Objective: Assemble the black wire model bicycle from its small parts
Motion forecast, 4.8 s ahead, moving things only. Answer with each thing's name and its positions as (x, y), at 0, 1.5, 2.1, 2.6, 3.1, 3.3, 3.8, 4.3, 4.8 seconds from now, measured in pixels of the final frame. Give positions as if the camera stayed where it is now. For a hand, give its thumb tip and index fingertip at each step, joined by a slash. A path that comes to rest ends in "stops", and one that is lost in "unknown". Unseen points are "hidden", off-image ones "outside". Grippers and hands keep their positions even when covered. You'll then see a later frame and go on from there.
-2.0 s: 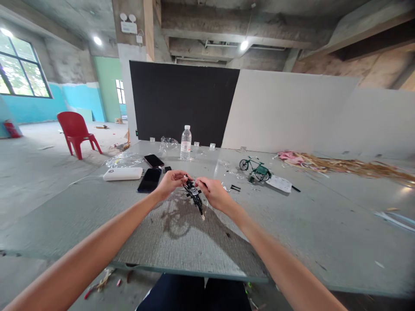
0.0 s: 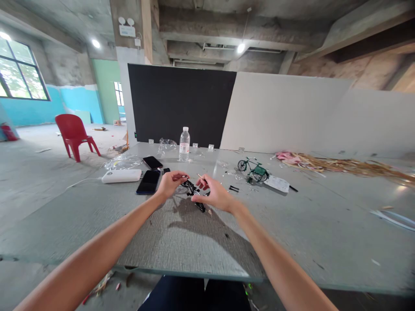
small black-handled screwdriver: (203, 180) (216, 180) (221, 193) (210, 196) stops
thin black-handled screwdriver: (292, 187) (292, 187) (292, 187) (264, 183) (228, 178) (210, 175) (213, 173) (239, 174) (212, 171)
right hand: (195, 193)/(205, 187) (198, 184)/(202, 187) (217, 183)/(220, 186) unknown

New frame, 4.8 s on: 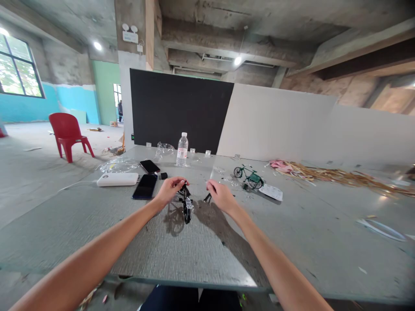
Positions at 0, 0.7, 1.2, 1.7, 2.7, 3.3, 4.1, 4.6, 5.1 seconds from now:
thin black-handled screwdriver: (211, 178) (200, 190) (197, 192) (196, 190) (195, 186) (195, 185) (202, 186) hidden hidden
right hand: (208, 183)/(208, 190) (197, 191)/(195, 192) (197, 191)/(195, 193) unknown

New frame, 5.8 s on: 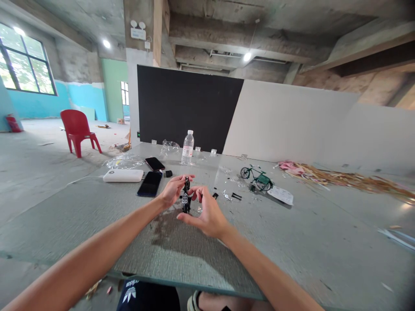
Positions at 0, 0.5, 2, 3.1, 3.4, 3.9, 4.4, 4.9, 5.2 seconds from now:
black wire model bicycle: (185, 196) (187, 197) (194, 185) stops
thin black-handled screwdriver: hidden hidden (222, 185) (219, 188) (222, 191) (238, 185) (234, 185) (233, 181) (224, 177)
right hand: (180, 216)/(194, 198) (182, 211)/(192, 199) (219, 188)/(223, 188) (221, 193)/(216, 192) (220, 196)/(219, 195) (239, 197)/(240, 195) (230, 198)/(234, 194) (237, 189)/(233, 187) (227, 184)/(222, 181)

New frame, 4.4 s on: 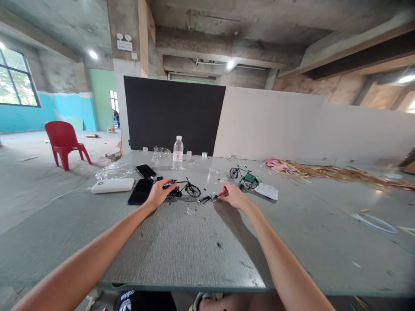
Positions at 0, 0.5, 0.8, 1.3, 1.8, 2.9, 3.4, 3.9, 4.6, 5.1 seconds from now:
black wire model bicycle: (184, 188) (183, 189) (184, 189) (179, 181) (181, 184) (179, 181) (180, 184) (174, 176) (171, 172) (186, 188)
thin black-handled screwdriver: (222, 185) (222, 181) (213, 178) (219, 170) (213, 177) (228, 179) (210, 182) (219, 184) (208, 185) (209, 180)
left hand: (177, 184)/(176, 185) (177, 183)/(176, 186) (177, 184)/(177, 186) (173, 177)/(173, 180) (175, 180)/(175, 182) (172, 177)/(172, 180) (174, 179)/(173, 182) (167, 172)/(167, 174) (163, 169)/(164, 171) (179, 182)/(180, 185)
right hand: (220, 197)/(223, 194) (227, 189)/(223, 187) (216, 184)/(212, 182) (220, 177)/(217, 173) (215, 184)/(212, 183) (226, 189)/(228, 187) (208, 187)/(211, 189) (215, 186)/(220, 187) (203, 196)/(207, 190) (200, 185)/(208, 187)

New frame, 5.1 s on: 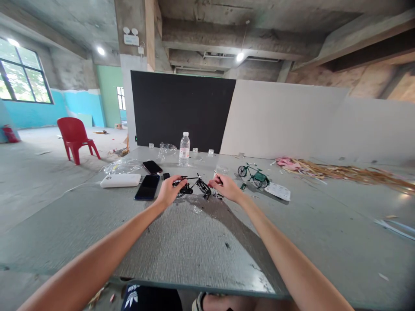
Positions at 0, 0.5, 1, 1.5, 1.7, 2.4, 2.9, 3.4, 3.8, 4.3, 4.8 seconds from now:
thin black-handled screwdriver: (217, 179) (217, 181) (219, 181) (218, 181) (219, 178) (211, 176) (219, 189) (216, 190) hidden hidden hidden
small silver handlebar part: (215, 192) (216, 193) (217, 193) (214, 191) (212, 188) (196, 184) (191, 186) (192, 190) stops
left hand: (186, 180)/(187, 183) (182, 177)/(182, 180) (183, 178)/(183, 181) (184, 180)/(184, 182) (184, 181)/(183, 179) (189, 182)/(189, 180) (191, 182)/(189, 185) (193, 185)/(191, 187) stops
right hand: (208, 183)/(216, 185) (219, 192)/(218, 189) (221, 194)/(223, 189) (216, 195)/(222, 189) (214, 192)/(222, 186) (199, 188)/(211, 183) (218, 186)/(220, 192) (220, 189)/(218, 191) (207, 184)/(204, 184) (204, 183)/(203, 182) (200, 186)/(198, 184)

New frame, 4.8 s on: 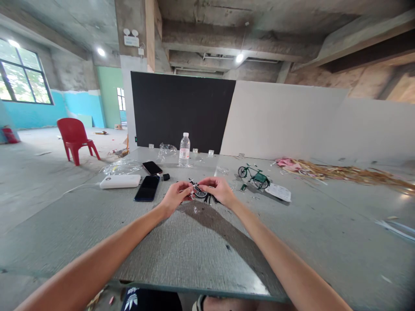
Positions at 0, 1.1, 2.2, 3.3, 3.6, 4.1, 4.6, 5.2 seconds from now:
left hand: (195, 187)/(193, 190) (195, 191)/(193, 188) (194, 190)/(190, 188) (192, 188)/(186, 184) stops
right hand: (200, 187)/(198, 185) (198, 194)/(192, 191) (213, 187)/(210, 189) (200, 184)/(195, 186) (199, 185)/(198, 185) (196, 190)/(195, 188) stops

